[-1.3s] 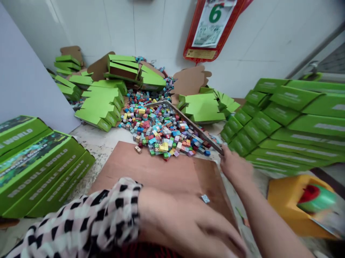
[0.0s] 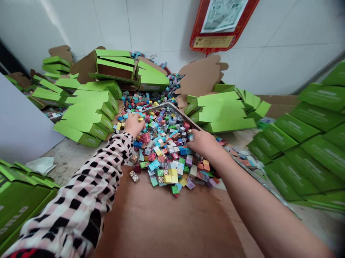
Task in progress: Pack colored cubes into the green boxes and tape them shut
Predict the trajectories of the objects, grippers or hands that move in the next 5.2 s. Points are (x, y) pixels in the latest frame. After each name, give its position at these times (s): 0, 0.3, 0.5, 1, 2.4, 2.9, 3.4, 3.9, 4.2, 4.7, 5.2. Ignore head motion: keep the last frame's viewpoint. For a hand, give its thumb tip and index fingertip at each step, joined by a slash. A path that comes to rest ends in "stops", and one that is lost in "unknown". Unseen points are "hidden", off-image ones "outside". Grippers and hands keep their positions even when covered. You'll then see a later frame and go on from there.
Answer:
block of multicolored cubes: hidden hidden hidden hidden (165, 234) (168, 239) (167, 239) outside outside outside outside
pair of yellow cubes: (141, 119) (134, 124) (134, 139) (158, 224) (145, 244) (150, 240) (151, 238) outside outside outside outside
left hand: (143, 121)/(141, 118) (137, 128)/(138, 120) (137, 143)/(138, 131) (158, 242)/(165, 226) outside/(152, 229) (143, 256)/(159, 230) (148, 255)/(159, 229) outside outside outside outside
right hand: (188, 141)/(189, 134) (163, 134)/(160, 120) (158, 133)/(154, 122) (149, 127)/(153, 123) (171, 253)/(157, 228) outside/(187, 251) outside/(169, 236) outside outside outside outside

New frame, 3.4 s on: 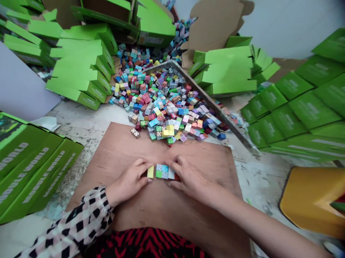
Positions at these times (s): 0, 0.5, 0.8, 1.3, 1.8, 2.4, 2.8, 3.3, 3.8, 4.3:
block of multicolored cubes: (163, 171) (168, 187) (165, 199) (165, 202) (167, 203) stops
pair of yellow cubes: (150, 172) (158, 188) (156, 199) (153, 202) stops
gray speckled cube: hidden (215, 191) (215, 191) (215, 191) (215, 191) (211, 189) (189, 143) (191, 152) (189, 166) (188, 170)
yellow cube: hidden hidden hidden hidden hidden hidden hidden (180, 147) (177, 162) (176, 165)
lilac cube: hidden hidden hidden hidden hidden hidden (184, 138) (186, 148) (183, 163) (181, 167)
left hand: (149, 178)/(157, 165) (156, 194)/(166, 183) (154, 206)/(165, 193) (152, 208)/(164, 192) (159, 210)/(166, 195) (162, 189)/(164, 171) (173, 145)/(169, 139) (162, 146)/(166, 141) (177, 167)/(179, 159) (176, 169)/(176, 164)
right hand: (171, 182)/(164, 170) (177, 195)/(168, 184) (177, 210)/(163, 192) (180, 229)/(162, 188) (176, 214)/(168, 200) (210, 191)/(207, 189) (188, 146)/(186, 139) (187, 150)/(185, 148) (185, 165)/(182, 163) (183, 171)/(180, 168)

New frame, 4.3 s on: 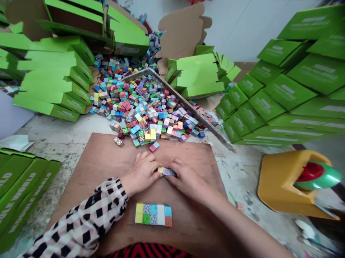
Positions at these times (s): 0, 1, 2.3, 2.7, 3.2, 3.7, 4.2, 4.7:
pair of yellow cubes: (139, 213) (139, 213) hidden (138, 214) (141, 222) (140, 217) stops
gray speckled cube: (173, 173) (172, 174) hidden (163, 202) (163, 204) stops
green patterned cube: hidden (152, 169) hidden hidden hidden (142, 202) stops
yellow cube: (161, 170) (158, 167) (150, 200) (148, 199) (149, 201) stops
lilac cube: (167, 171) (166, 172) (156, 200) (156, 200) (155, 203) stops
yellow and white cube cluster: hidden hidden hidden hidden hidden (153, 134) (152, 136) (160, 183)
left hand: (161, 174)/(161, 168) (153, 172)/(160, 159) (142, 224)/(154, 197) (140, 230)/(150, 190) (143, 233)/(154, 200) (151, 155)/(151, 149) (148, 143)/(148, 136) (154, 183)/(157, 179)
right hand: (168, 175)/(165, 172) (167, 175)/(166, 175) (165, 228)/(153, 194) (167, 231)/(159, 193) (164, 233)/(153, 196) (161, 154)/(154, 147) (155, 141)/(146, 125) (161, 189)/(166, 175)

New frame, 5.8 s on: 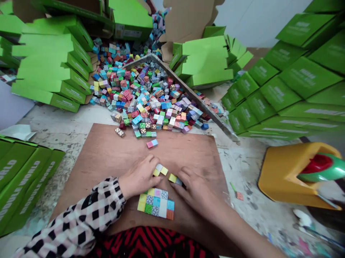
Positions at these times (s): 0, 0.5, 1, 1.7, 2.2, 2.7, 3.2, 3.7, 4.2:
yellow and white cube cluster: (160, 170) (161, 172) (160, 174) (157, 174) (158, 178) (156, 181) (156, 185) stops
left hand: (161, 177)/(158, 170) (152, 176)/(161, 167) (150, 177)/(161, 168) (148, 176)/(157, 175) (155, 182)/(162, 173) (155, 183)/(158, 184) (156, 186)/(159, 185) (151, 218)/(160, 182) (146, 217)/(159, 181)
right hand: (174, 181)/(175, 182) (171, 179)/(168, 178) (170, 180)/(168, 180) (161, 181)/(160, 173) (173, 178)/(166, 167) (178, 198)/(165, 188) (178, 201)/(164, 187) (178, 202)/(168, 192) (182, 202)/(169, 192)

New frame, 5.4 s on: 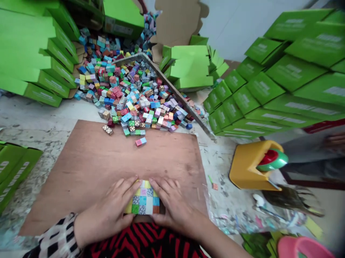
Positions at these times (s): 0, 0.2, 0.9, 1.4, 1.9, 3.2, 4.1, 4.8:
block of multicolored cubes: (144, 205) (144, 205) (139, 193) stops
pair of yellow cubes: (128, 207) (128, 207) (125, 196) stops
gray speckled cube: (150, 192) (150, 193) (146, 183) stops
lilac cube: (143, 192) (143, 192) (140, 183) stops
yellow and white cube cluster: (144, 184) (144, 184) (138, 176) stops
red and blue cube pair: (141, 142) (141, 142) (139, 146) (146, 137) (146, 156) (153, 161) (147, 169) (148, 172)
green and gray cube strip: (139, 133) (139, 133) (139, 133) (137, 132) (138, 156) (140, 162) (138, 170) (138, 170)
left hand: (126, 210)/(141, 182) (128, 210)/(142, 181) (129, 179)/(130, 157) (128, 138)/(130, 132) (134, 157)/(135, 152) (127, 174)/(133, 163) (139, 185)/(141, 165) (139, 204)/(141, 165)
right hand: (154, 215)/(148, 181) (154, 217)/(147, 182) (139, 146)/(139, 145) (140, 138)/(142, 130) (143, 158)/(144, 157) (159, 165)/(154, 158) (153, 171)/(144, 170) (161, 177)/(147, 169)

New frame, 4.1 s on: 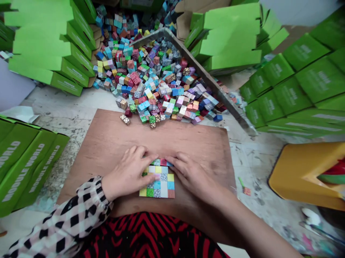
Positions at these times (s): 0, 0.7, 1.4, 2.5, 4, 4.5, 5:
brown patterned cube: hidden hidden hidden (173, 164) hidden hidden (185, 169)
left hand: (157, 178)/(159, 158) (157, 197)/(160, 158) (151, 199)/(155, 159) (150, 173)/(154, 152) (163, 181)/(173, 166) (116, 119)/(121, 115) unknown
right hand: (172, 165)/(162, 163) (181, 173)/(166, 163) (173, 150)/(164, 144) (178, 165)/(168, 162) unknown

